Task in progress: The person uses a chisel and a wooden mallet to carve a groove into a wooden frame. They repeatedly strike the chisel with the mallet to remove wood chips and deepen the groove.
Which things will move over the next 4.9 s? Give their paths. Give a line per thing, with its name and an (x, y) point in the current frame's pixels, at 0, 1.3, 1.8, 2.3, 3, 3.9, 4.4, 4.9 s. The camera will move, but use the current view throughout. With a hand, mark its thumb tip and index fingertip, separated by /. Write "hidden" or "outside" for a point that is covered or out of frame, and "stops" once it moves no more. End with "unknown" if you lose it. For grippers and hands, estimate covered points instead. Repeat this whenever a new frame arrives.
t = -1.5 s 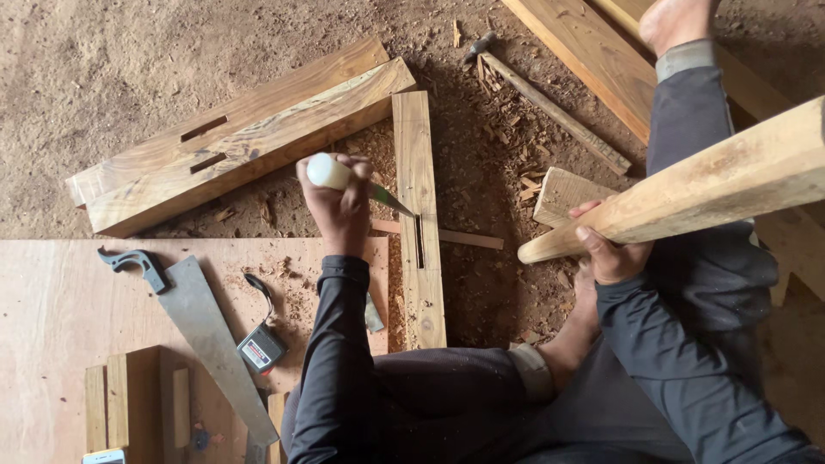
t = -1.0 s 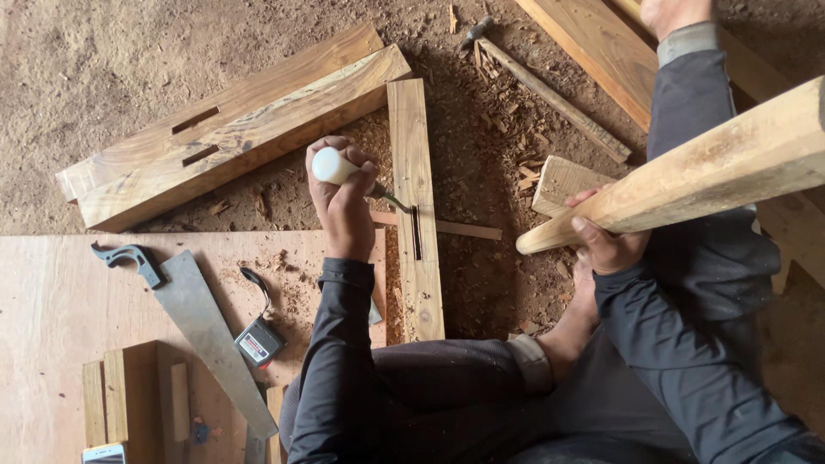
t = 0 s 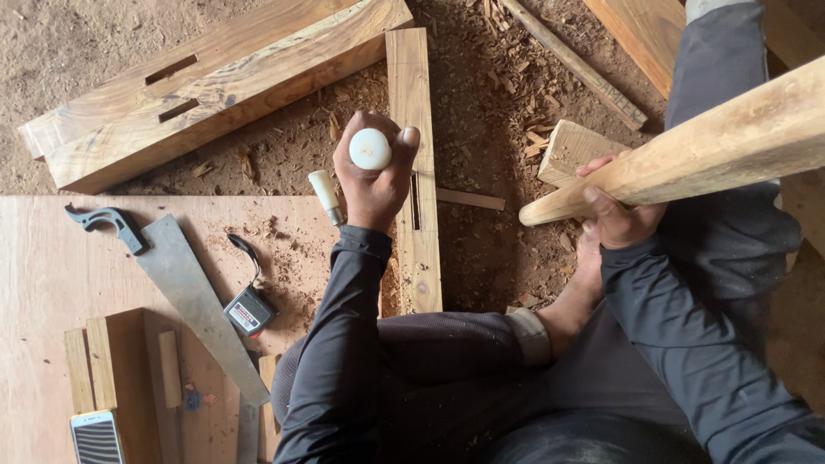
white-handled chisel with green collar: (371, 152) (417, 162) (414, 138) (412, 115) (468, 200) (341, 171) (327, 178) (382, 150)
club-shaped wooden mallet: (690, 157) (502, 159) (482, 151) (490, 105) (676, 164) (668, 150) (668, 151) (673, 126)
left hand: (414, 130)/(394, 141) (451, 146)/(444, 126) (446, 132)/(441, 125) (441, 122)/(423, 122) (470, 191)/(468, 164) (328, 128)/(322, 147) (272, 135)/(290, 163) (420, 128)/(408, 147)
right hand: (591, 189)/(625, 155) (568, 225)/(587, 166) (571, 218)/(580, 157) (564, 190)/(582, 118) (537, 210)/(555, 176) (542, 203)/(559, 173) (543, 206)/(566, 171) (551, 223)/(565, 188)

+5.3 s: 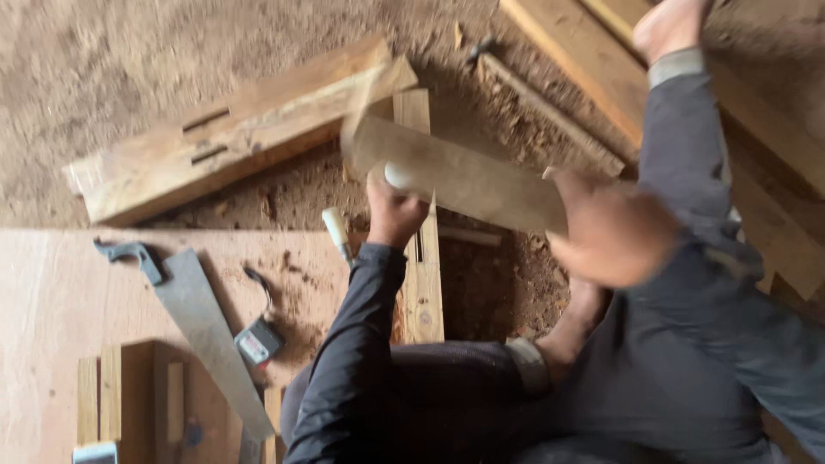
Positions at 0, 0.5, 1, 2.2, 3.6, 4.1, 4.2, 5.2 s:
white-handled chisel with green collar: (400, 177) (394, 178) (409, 204) (390, 224) (402, 229) (418, 212) (441, 215) (414, 203)
club-shaped wooden mallet: (464, 178) (468, 179) (637, 226) (626, 203) (622, 202) (621, 201) (627, 195) (699, 205)
left hand: (432, 163)/(418, 174) (425, 172)/(411, 177) (434, 200)/(423, 186) (428, 209)/(409, 223) (438, 215)/(418, 225) (464, 211)/(441, 213) (481, 214)/(460, 216) (451, 200)/(432, 208)
right hand: (558, 226)/(560, 184) (542, 238)/(535, 190) (537, 257)/(544, 232) (529, 250)/(545, 221) (526, 247)/(539, 222) (529, 247)/(542, 222) (536, 247)/(544, 221) (620, 260)/(643, 188)

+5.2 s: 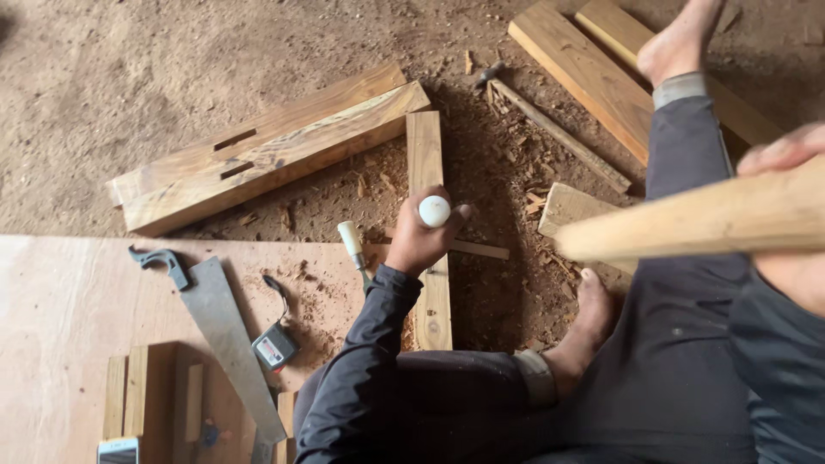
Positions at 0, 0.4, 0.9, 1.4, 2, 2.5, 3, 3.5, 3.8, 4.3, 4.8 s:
white-handled chisel with green collar: (434, 213) (399, 222) (438, 217) (370, 242) (391, 228) (440, 225) (401, 211) (417, 211) (419, 223) (428, 217) (431, 227)
club-shaped wooden mallet: (715, 217) (509, 165) (578, 225) (646, 203) (663, 193) (662, 189) (653, 184) (626, 160) (502, 128) (498, 181) (497, 214)
left hand: (470, 211)/(452, 218) (424, 217)/(409, 222) (458, 222)/(450, 203) (390, 218)/(379, 230) (411, 205)/(400, 221) (475, 216)/(456, 222) (429, 195)/(416, 203) (449, 207)/(433, 215) (451, 210)/(434, 217) (458, 215)/(442, 216) (459, 218)/(450, 211)
right hand: (636, 269)/(659, 199) (557, 259)/(552, 218) (539, 241)/(547, 229) (554, 253)/(572, 224) (564, 241)/(584, 209) (558, 240)/(578, 210) (560, 237)/(574, 208) (562, 237)/(550, 172) (584, 230)/(589, 175) (603, 250)/(597, 187) (584, 273)/(583, 220)

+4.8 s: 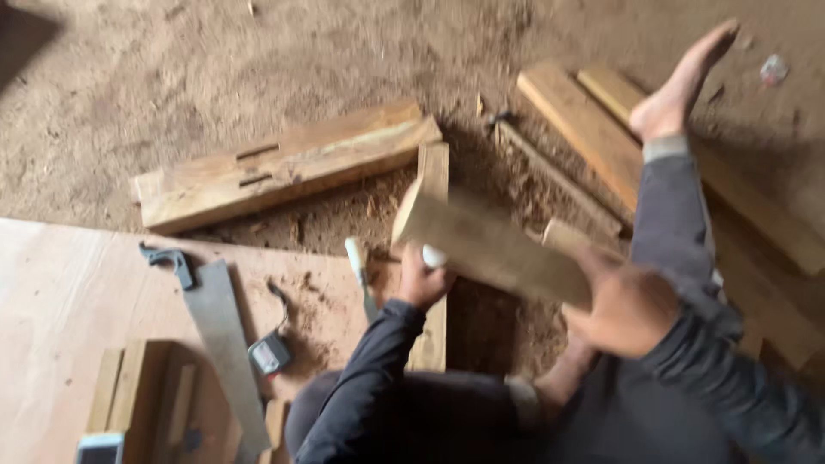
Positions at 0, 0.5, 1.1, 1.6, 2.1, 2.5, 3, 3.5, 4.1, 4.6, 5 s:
white-handled chisel with green collar: (433, 256) (438, 262) (430, 237) (461, 293) (426, 289) (385, 262) (412, 266) (463, 247) (444, 247) (440, 253) (488, 242)
club-shaped wooden mallet: (496, 249) (504, 259) (635, 236) (634, 235) (644, 218) (640, 214) (631, 214) (697, 206) (743, 245) (624, 177) (537, 239)
left hand: (461, 251)/(452, 243) (459, 243)/(453, 224) (460, 233)/(451, 238) (467, 277)/(461, 256) (454, 294)/(444, 281) (414, 247)/(404, 255) (445, 254)/(426, 261) (489, 246)/(474, 249) (470, 249)/(458, 248) (458, 253)/(451, 247) (493, 251)/(500, 229)
right hand: (577, 312)/(578, 261) (575, 315)/(582, 272) (549, 276)/(557, 260) (545, 275)/(553, 256) (552, 267)/(563, 248) (548, 267)/(556, 248) (546, 263)/(553, 248) (593, 275)/(610, 233) (622, 278)/(616, 255) (574, 281)/(582, 254) (505, 260)/(504, 241)

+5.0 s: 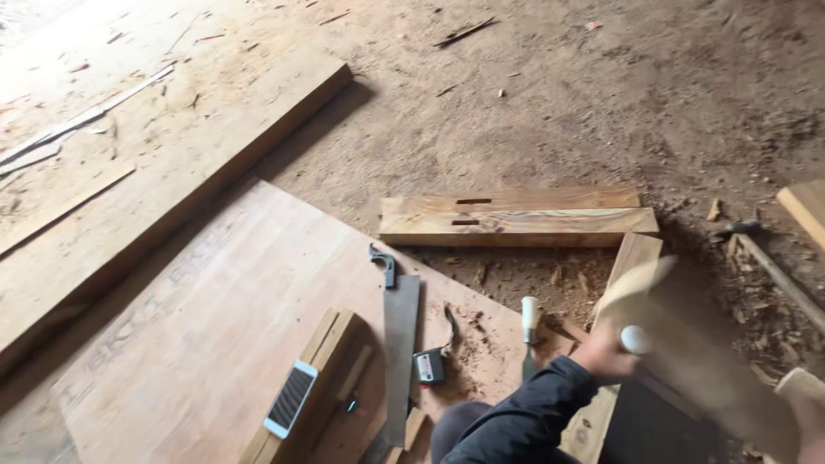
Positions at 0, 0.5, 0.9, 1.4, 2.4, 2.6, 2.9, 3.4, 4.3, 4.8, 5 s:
white-handled chisel with green collar: (633, 340) (562, 298) (484, 254) (532, 284) (548, 272) (560, 279) (572, 282) (619, 300) (598, 281) (584, 285) (586, 285)
club-shaped wooden mallet: (696, 361) (757, 383) outside outside outside outside outside outside (700, 284) (684, 282) outside
left hand: (636, 352)/(652, 332) (582, 304)/(572, 307) (505, 241)/(506, 241) (555, 267)/(547, 275) (572, 261)/(563, 265) (591, 273)/(579, 281) (611, 284)/(591, 290) (648, 308)/(626, 305) (625, 294)/(609, 292) (612, 297)/(595, 297) (613, 292)/(595, 294)
right hand: (647, 369)/(650, 348) (674, 421)/(684, 392) (716, 405)/(733, 390) (738, 397)/(751, 384) (734, 398)/(751, 385) (735, 395)/(753, 383) (741, 397)/(758, 385) outside (741, 400)/(771, 382) (734, 386)/(755, 357) (726, 371)/(749, 344)

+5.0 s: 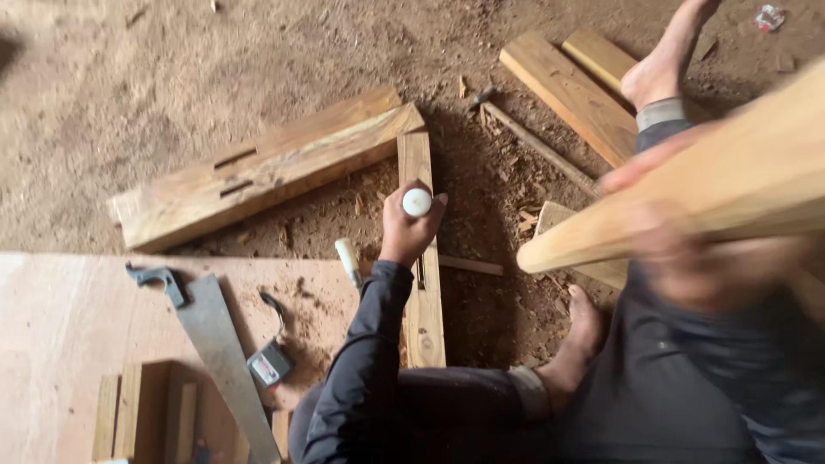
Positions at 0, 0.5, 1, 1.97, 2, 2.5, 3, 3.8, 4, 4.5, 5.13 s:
white-handled chisel with green collar: (416, 202) (420, 196) (412, 224) (427, 227) (425, 223) (404, 220) (395, 230) (398, 240) (407, 241) (342, 222) (361, 218)
club-shaped wooden mallet: (703, 187) (706, 144) (462, 219) (593, 195) (594, 192) (591, 177) (589, 179) (581, 182) (576, 181) (600, 173) (586, 188)
left hand: (441, 199)/(427, 207) (445, 197)/(429, 206) (435, 201)/(420, 178) (449, 199)/(439, 210) (453, 202)/(441, 213) (434, 206)/(425, 216) (414, 209)/(407, 219) (423, 216)/(414, 223) (435, 220)/(428, 228) (344, 202)/(335, 209) (359, 188)/(347, 202)
right hand: (536, 239)/(545, 207) (527, 256)/(537, 204) (524, 261)/(526, 206) (529, 238)/(544, 214) (528, 238)/(540, 219) (531, 235)/(541, 215) (527, 233)/(536, 214) (524, 235)/(534, 213) (524, 237)/(538, 215) (536, 230)/(546, 214) (530, 239)/(541, 215)

